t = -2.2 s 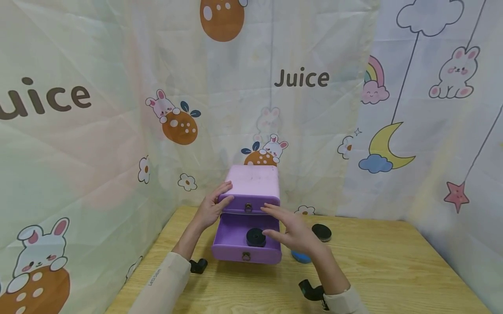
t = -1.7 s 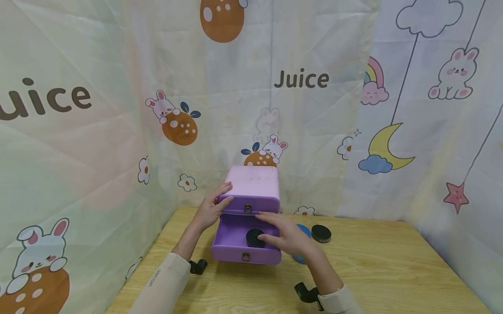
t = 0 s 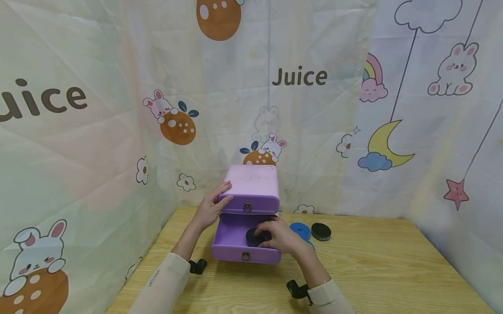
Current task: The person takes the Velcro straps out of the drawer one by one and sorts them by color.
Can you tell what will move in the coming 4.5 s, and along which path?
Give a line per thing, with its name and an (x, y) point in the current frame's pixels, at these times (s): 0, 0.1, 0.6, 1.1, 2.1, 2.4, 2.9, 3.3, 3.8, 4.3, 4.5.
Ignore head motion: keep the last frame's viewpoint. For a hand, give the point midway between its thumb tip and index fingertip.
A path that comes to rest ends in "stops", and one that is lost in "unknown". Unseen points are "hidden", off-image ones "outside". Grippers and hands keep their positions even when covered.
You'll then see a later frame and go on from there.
black Velcro strap roll: (256, 236) (256, 236) (257, 235) (259, 228) (267, 226) (271, 225) (287, 221) (303, 224) (320, 232) (324, 239) (324, 240)
right hand: (259, 244) (259, 243) (257, 241) (259, 235) (269, 234) (273, 232) (287, 228) (303, 229) (321, 240) (325, 247) (326, 249)

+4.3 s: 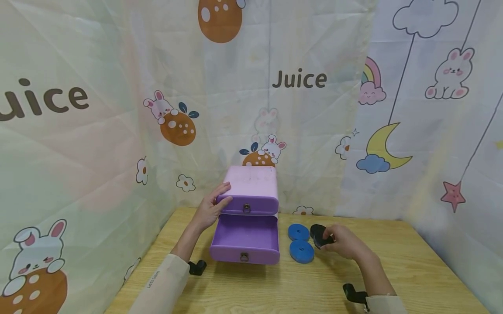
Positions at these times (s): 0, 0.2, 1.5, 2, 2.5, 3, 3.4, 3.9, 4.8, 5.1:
black Velcro strap roll: (323, 240) (323, 241) (324, 250) (326, 253) stops
right hand: (324, 248) (325, 250) (327, 255) (323, 248) (305, 228) (287, 231) (273, 237) (262, 242) (246, 256) (243, 268)

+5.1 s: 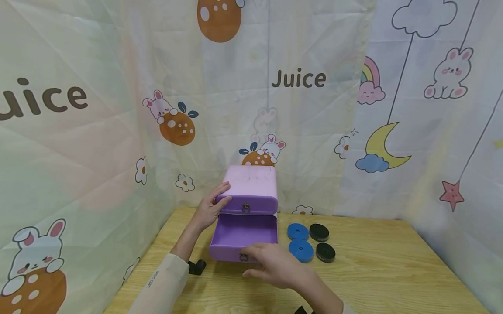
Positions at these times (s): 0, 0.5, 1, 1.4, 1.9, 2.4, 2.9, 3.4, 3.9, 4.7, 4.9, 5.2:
purple plastic drawer: (244, 240) (244, 240) (244, 240) (245, 240) (245, 237) (246, 233) (246, 229) (247, 225) (247, 221) stops
right hand: (243, 268) (244, 280) (247, 272) (243, 265) (242, 258) (244, 245) (245, 239) (246, 235) (248, 230) stops

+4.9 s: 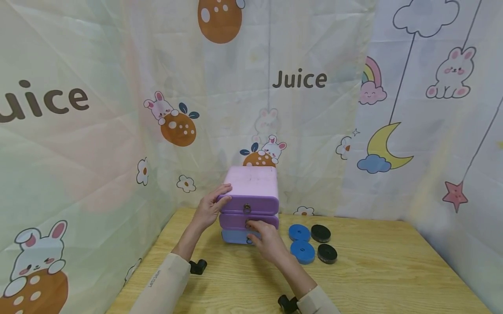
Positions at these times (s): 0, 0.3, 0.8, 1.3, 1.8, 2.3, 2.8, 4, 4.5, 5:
right hand: (248, 231) (248, 230) (247, 230) (247, 232) (248, 236) (249, 243) (249, 251) (248, 253) (249, 248) (248, 247)

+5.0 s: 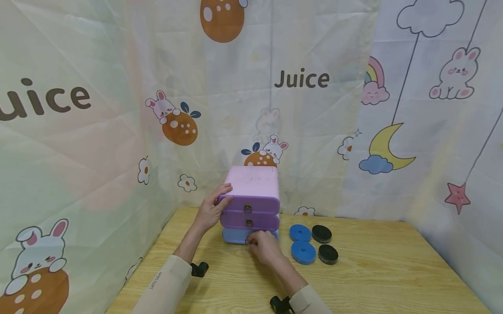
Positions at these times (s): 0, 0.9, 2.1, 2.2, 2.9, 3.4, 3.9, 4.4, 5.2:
light blue plastic drawer: (248, 236) (248, 237) (248, 240) (248, 241) (247, 243) (247, 246) (246, 251) (246, 253) (247, 256)
right hand: (249, 247) (250, 247) (249, 256) (249, 257) (250, 261) (250, 266) (250, 275) (250, 280) (245, 271)

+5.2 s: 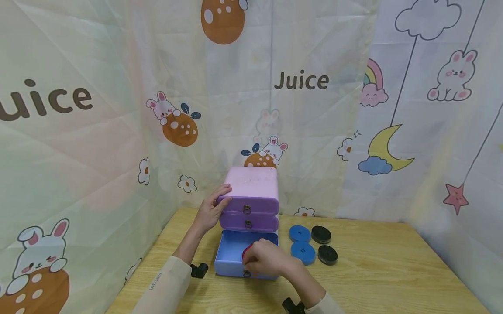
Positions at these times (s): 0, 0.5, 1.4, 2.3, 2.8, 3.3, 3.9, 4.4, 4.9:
red Velcro strap roll: (247, 251) (247, 251) (247, 251) (255, 251) (255, 251) (257, 249) (264, 244) (274, 239) (281, 235)
right hand: (245, 271) (247, 248) (251, 250) (257, 260) (257, 260) (257, 256) (264, 249) (272, 243) (281, 241)

